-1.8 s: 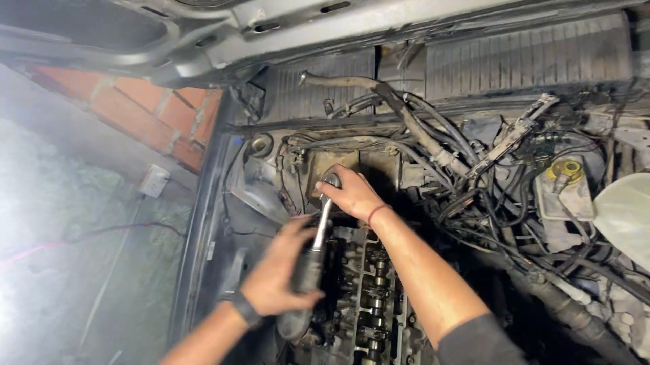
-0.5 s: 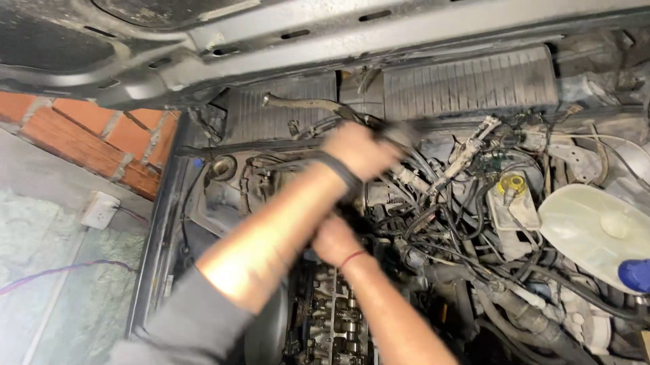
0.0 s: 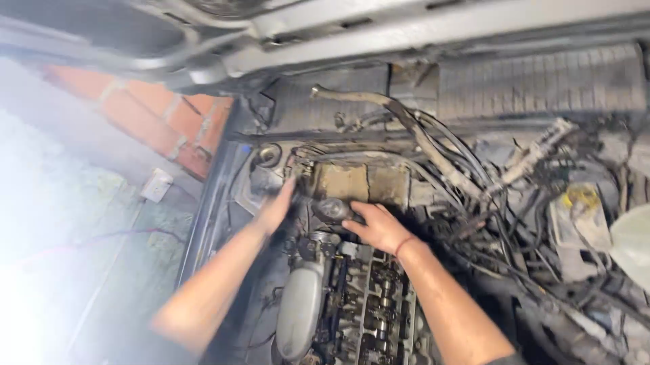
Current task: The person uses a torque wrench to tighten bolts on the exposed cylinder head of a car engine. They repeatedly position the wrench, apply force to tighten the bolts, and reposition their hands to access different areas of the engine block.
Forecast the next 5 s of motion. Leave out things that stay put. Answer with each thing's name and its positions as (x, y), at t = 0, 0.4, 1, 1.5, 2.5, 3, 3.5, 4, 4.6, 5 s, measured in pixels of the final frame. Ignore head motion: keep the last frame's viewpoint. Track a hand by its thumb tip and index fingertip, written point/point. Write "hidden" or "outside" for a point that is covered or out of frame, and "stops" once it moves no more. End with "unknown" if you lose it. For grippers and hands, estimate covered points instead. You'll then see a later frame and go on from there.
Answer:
metal torque wrench: (310, 197) (422, 231) (423, 194) (305, 199) (453, 195) (299, 246) (327, 286) (311, 276) (290, 200) (327, 160)
left hand: (299, 185)/(291, 195) (423, 247)/(411, 208) (460, 196)/(433, 190) (281, 167)/(283, 159) (406, 191)/(403, 194) (280, 293)/(274, 257) (328, 336)/(340, 329) (316, 333)/(296, 317) (277, 207)/(253, 197) (322, 161)/(321, 155)
right hand: (343, 227)/(350, 212) (355, 212)/(349, 216) (342, 205)/(347, 216) (352, 237)/(359, 234) (378, 230)/(384, 226) (357, 224)/(372, 221) (351, 241)/(359, 242) (341, 232)/(342, 212) (315, 209)/(326, 226) (319, 205)/(331, 220)

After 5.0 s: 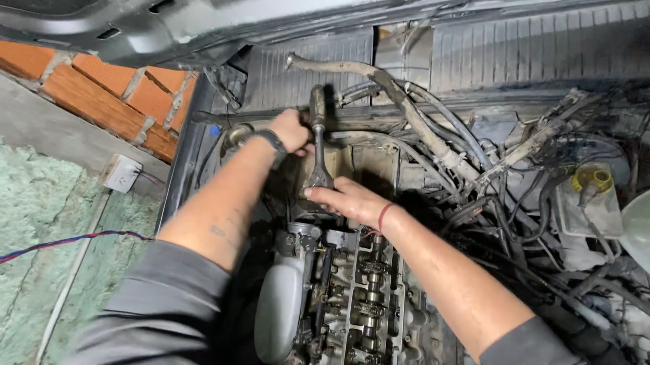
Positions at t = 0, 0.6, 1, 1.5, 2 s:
metal torque wrench: (319, 142) (312, 259) (282, 245) (296, 243) (289, 234)
left hand: (314, 142)/(314, 135) (329, 335)/(327, 307) (269, 313)/(256, 280) (301, 276)/(285, 264) (282, 267)/(266, 266)
right hand: (307, 195)/(321, 211) (314, 178)/(319, 199) (304, 183)/(311, 198) (313, 181)/(316, 197) (308, 193)/(315, 206)

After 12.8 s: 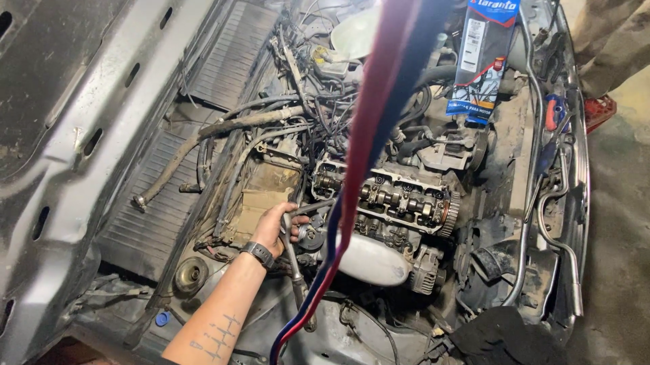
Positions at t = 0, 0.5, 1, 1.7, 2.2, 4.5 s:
metal torque wrench: (296, 270) (301, 268) (357, 266) (353, 272) (351, 188) (315, 173)
left hand: (293, 205)/(293, 206) (329, 217)/(328, 216) (322, 200)/(332, 208) (315, 203)/(326, 210) (345, 248)/(333, 225) (261, 265)/(274, 253)

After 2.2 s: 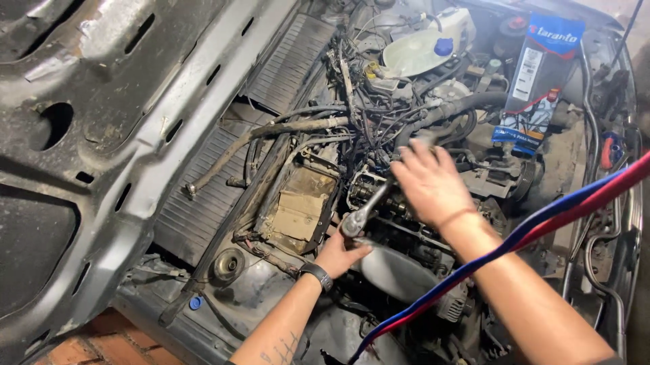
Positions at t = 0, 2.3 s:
metal torque wrench: (384, 191) (349, 173)
left hand: (370, 249)/(359, 225) (289, 259)/(301, 247)

